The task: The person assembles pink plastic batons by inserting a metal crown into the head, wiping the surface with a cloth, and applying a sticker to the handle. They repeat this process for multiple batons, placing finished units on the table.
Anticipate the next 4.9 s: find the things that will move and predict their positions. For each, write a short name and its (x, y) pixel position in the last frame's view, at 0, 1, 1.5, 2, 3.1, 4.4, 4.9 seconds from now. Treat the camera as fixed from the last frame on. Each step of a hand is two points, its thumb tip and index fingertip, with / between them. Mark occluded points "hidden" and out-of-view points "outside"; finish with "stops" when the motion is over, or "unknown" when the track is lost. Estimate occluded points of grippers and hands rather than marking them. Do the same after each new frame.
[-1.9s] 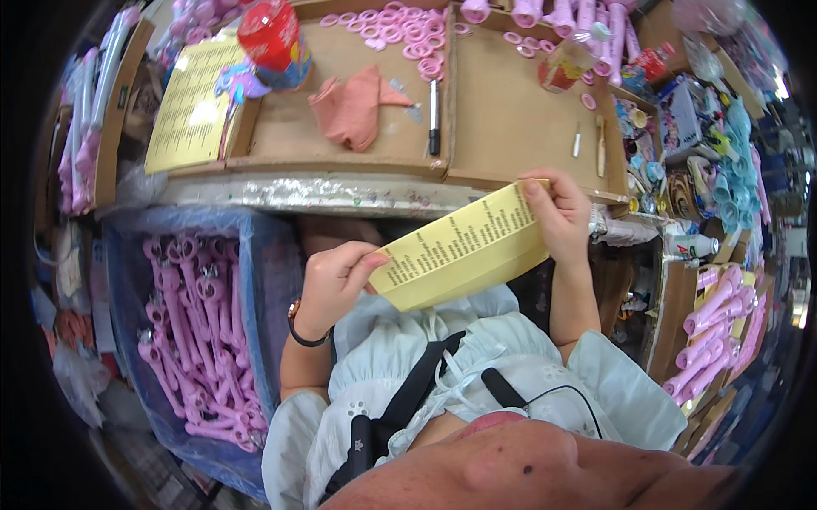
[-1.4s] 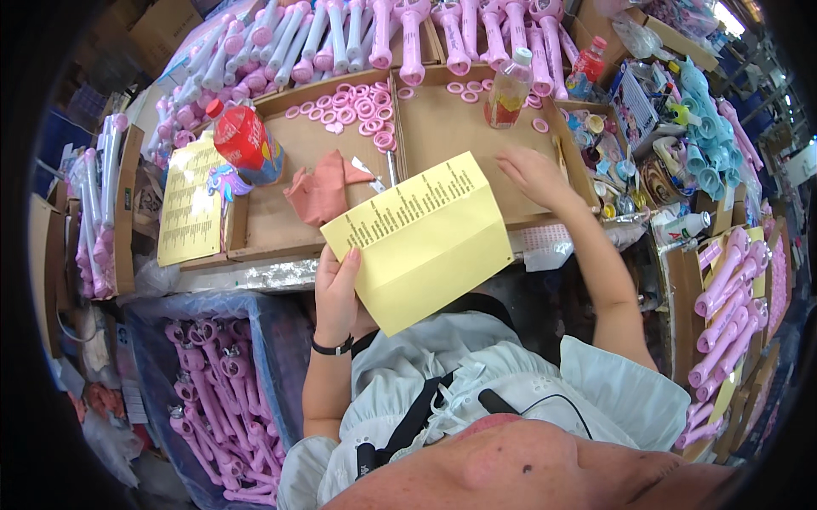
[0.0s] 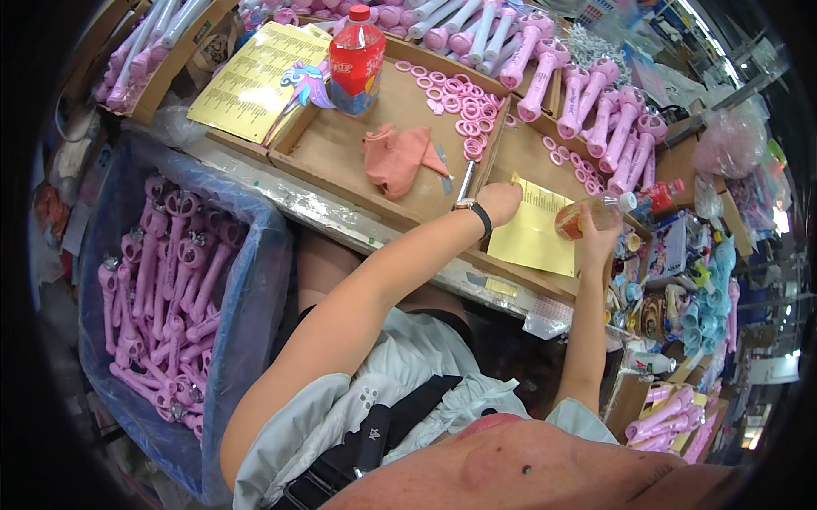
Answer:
salmon wiping cloth: (398, 158) (398, 158) (398, 158) (393, 150) (393, 164) (383, 323) (391, 324)
pink baton with silver crown: hidden hidden hidden (198, 332) (423, 200) (291, 230) (299, 230)
left hand: (509, 198)/(509, 195) (173, 314)/(181, 307) (221, 339)/(214, 325) (180, 384)/(168, 370) (403, 300)/(386, 249) (249, 210)/(282, 181) (274, 184)/(282, 180)
right hand: (584, 208)/(611, 203) (364, 238)/(352, 224) (411, 237)/(407, 231) (398, 159)/(404, 151) (443, 157)/(430, 158) (388, 326)/(368, 284) (402, 299)/(379, 298)

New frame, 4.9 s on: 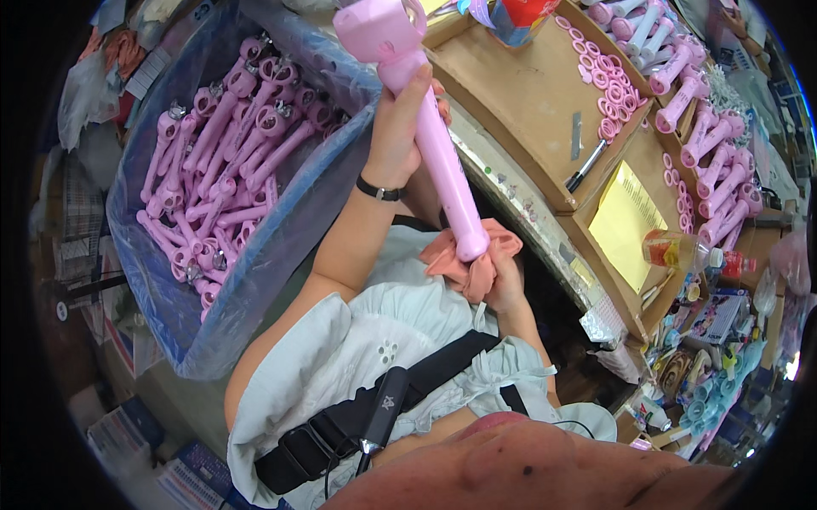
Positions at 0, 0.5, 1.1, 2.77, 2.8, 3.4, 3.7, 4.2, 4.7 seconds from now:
salmon wiping cloth: (470, 261) (521, 246) (491, 245) (614, 177) (615, 178) (597, 212) (587, 216) (604, 222) (550, 202)
pink baton with silver crown: (428, 127) (434, 142) (465, 169) (513, 211) (513, 211) (507, 211) (508, 206) (511, 220) (496, 196)
left hand: (424, 70)/(425, 71) (441, 77)/(438, 78) (486, 105)/(485, 107) (508, 247)/(523, 202) (507, 250)/(525, 206) (519, 239)/(531, 180) (526, 229)/(527, 196) (511, 262)/(536, 193) (513, 225)/(506, 170)
right hand: (495, 241)/(468, 230) (539, 247)/(537, 219) (503, 226)/(489, 214) (615, 158)/(613, 126) (617, 162)/(614, 126) (609, 177)/(616, 154) (601, 170)/(596, 162) (627, 214)/(614, 158) (516, 193)/(583, 162)

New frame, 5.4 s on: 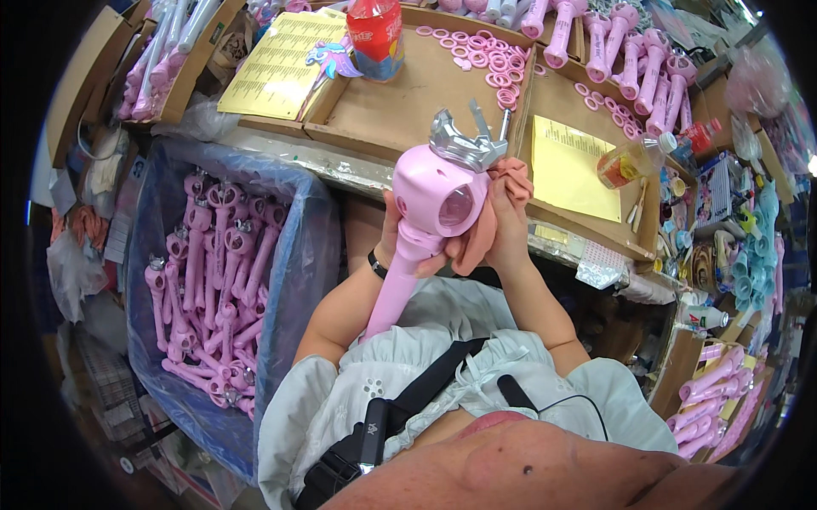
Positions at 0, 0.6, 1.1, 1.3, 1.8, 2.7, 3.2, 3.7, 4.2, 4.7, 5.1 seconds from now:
salmon wiping cloth: (493, 210) (496, 215) (506, 221) (487, 223) (509, 221) (531, 195) (435, 110) stops
pink baton with silver crown: (421, 236) (427, 218) (430, 236) (428, 233) (426, 234) (422, 236) (385, 223) (394, 178) (396, 183) (395, 195) (403, 191)
left hand: (367, 185)/(461, 200) (456, 248)/(395, 168) (456, 266)/(406, 186) (456, 260)/(402, 194) unknown
right hand: (493, 180)/(482, 167) (482, 194)/(495, 137) (470, 228)/(468, 156) (450, 220)/(471, 156) (515, 192)/(504, 166) (526, 189)/(551, 169) (440, 236)/(451, 197) (439, 305)/(429, 276) (434, 299)/(429, 266) (445, 305)/(429, 287) (428, 290)/(430, 263)

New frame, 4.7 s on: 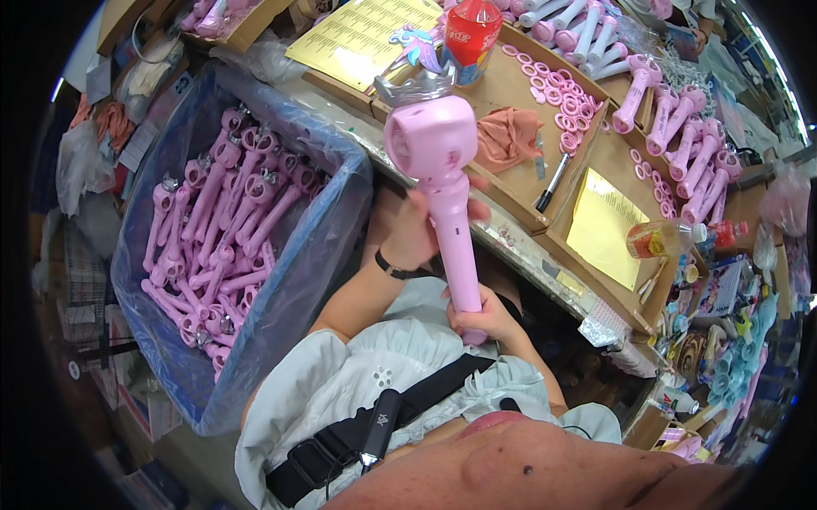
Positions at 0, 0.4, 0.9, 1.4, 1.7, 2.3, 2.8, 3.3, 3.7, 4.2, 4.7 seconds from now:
pink baton with silver crown: (447, 201) (452, 199) (422, 198) (387, 195) (427, 204) (460, 222) (465, 226) (471, 225) (467, 222) (467, 222) (452, 217)
small white-handled tool: (647, 284) (647, 284) (647, 284) (647, 284) (616, 274) (517, 241) (520, 240) (522, 244) (517, 239) (515, 234) (514, 246)
left hand: (412, 192)/(463, 165) (468, 206)/(453, 178) (365, 174)/(436, 144) (354, 156)/(396, 142) (410, 159)/(440, 157) (456, 175)/(473, 159) (469, 185)/(477, 161) (491, 232)/(471, 158) (491, 233)/(466, 159) (488, 229)/(460, 155) (465, 224)/(454, 161)
right hand: (456, 320)/(443, 297) (443, 300)/(450, 275) (435, 308)/(439, 276) (621, 280)/(624, 276) (646, 282)/(647, 285) (519, 249)/(528, 243) (523, 249)/(532, 243) (517, 250)/(523, 243) (514, 244)/(522, 239) (516, 238)/(514, 240) (519, 256)/(522, 248)

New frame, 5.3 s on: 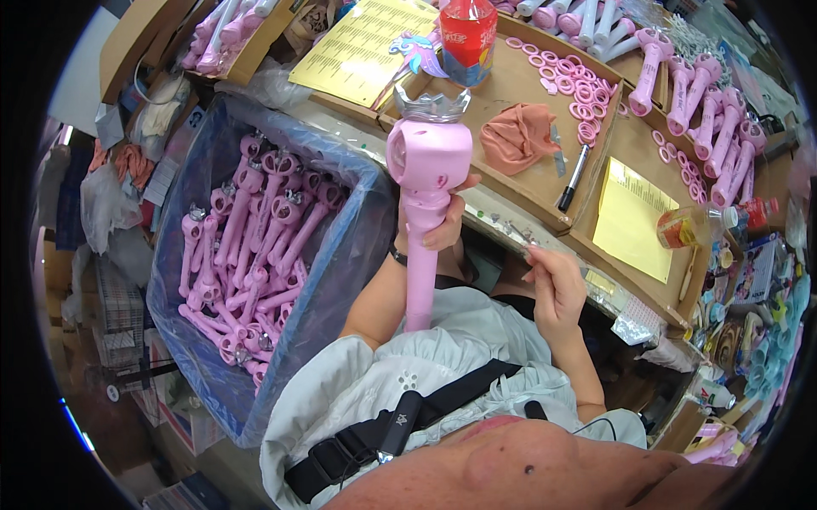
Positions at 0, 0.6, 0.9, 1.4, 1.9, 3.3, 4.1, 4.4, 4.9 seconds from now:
pink baton with silver crown: (425, 214) (467, 223) (458, 223) (426, 214) (423, 208) (434, 213) (425, 214) (372, 193) (437, 199)
small white-handled tool: (527, 249) (542, 150) (554, 160) (618, 252) (618, 252) (618, 252) (618, 252) (618, 252) hidden
clear printed sticker: hidden hidden hidden hidden hidden hidden (638, 191) (626, 196) (597, 209)
left hand: (406, 170)/(475, 182) (463, 179)/(514, 209) (442, 178)/(505, 207) (400, 173)/(468, 183) (394, 171)/(464, 184) (406, 174)/(474, 189) (390, 178)/(463, 185) (319, 189)/(384, 148) (398, 209)/(407, 164)
right hand: (534, 268)/(530, 251) (497, 203)/(535, 145) (529, 211)/(546, 168) (633, 194)/(635, 182) (614, 182)/(614, 166) (613, 182)/(624, 177) (666, 177)/(659, 179) (652, 163)/(662, 155) (646, 234)/(650, 232)

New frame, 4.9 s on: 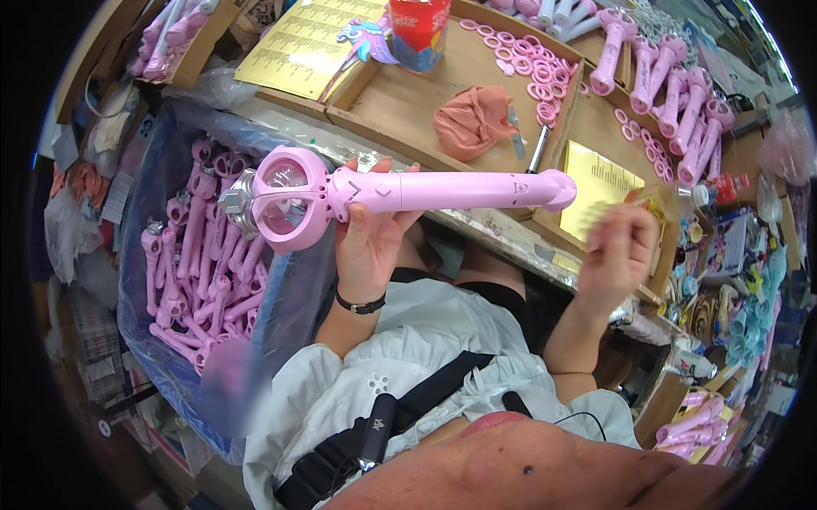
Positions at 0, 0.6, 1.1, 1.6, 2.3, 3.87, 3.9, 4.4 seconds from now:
pink baton with silver crown: (389, 194) (396, 223) (395, 221) (396, 222) (381, 224) (432, 169) (431, 171) (421, 178)
clear printed sticker: (560, 192) (490, 229) (486, 226) (487, 227) (475, 221) (452, 250) (452, 252) (454, 264)
left hand: (349, 209)/(357, 158) (373, 242)/(360, 175) (370, 238)/(360, 172) (371, 241)/(360, 173) (361, 260)/(338, 172) (450, 198)/(449, 164) (447, 194)/(447, 160) (330, 157)/(421, 114)
right hand: (616, 218)/(620, 216) (514, 231)/(521, 226) (509, 229)/(518, 225) (508, 231)/(518, 226) (523, 219)/(564, 201) (436, 289)/(451, 263) (436, 291)/(451, 265) (443, 300)/(452, 271)

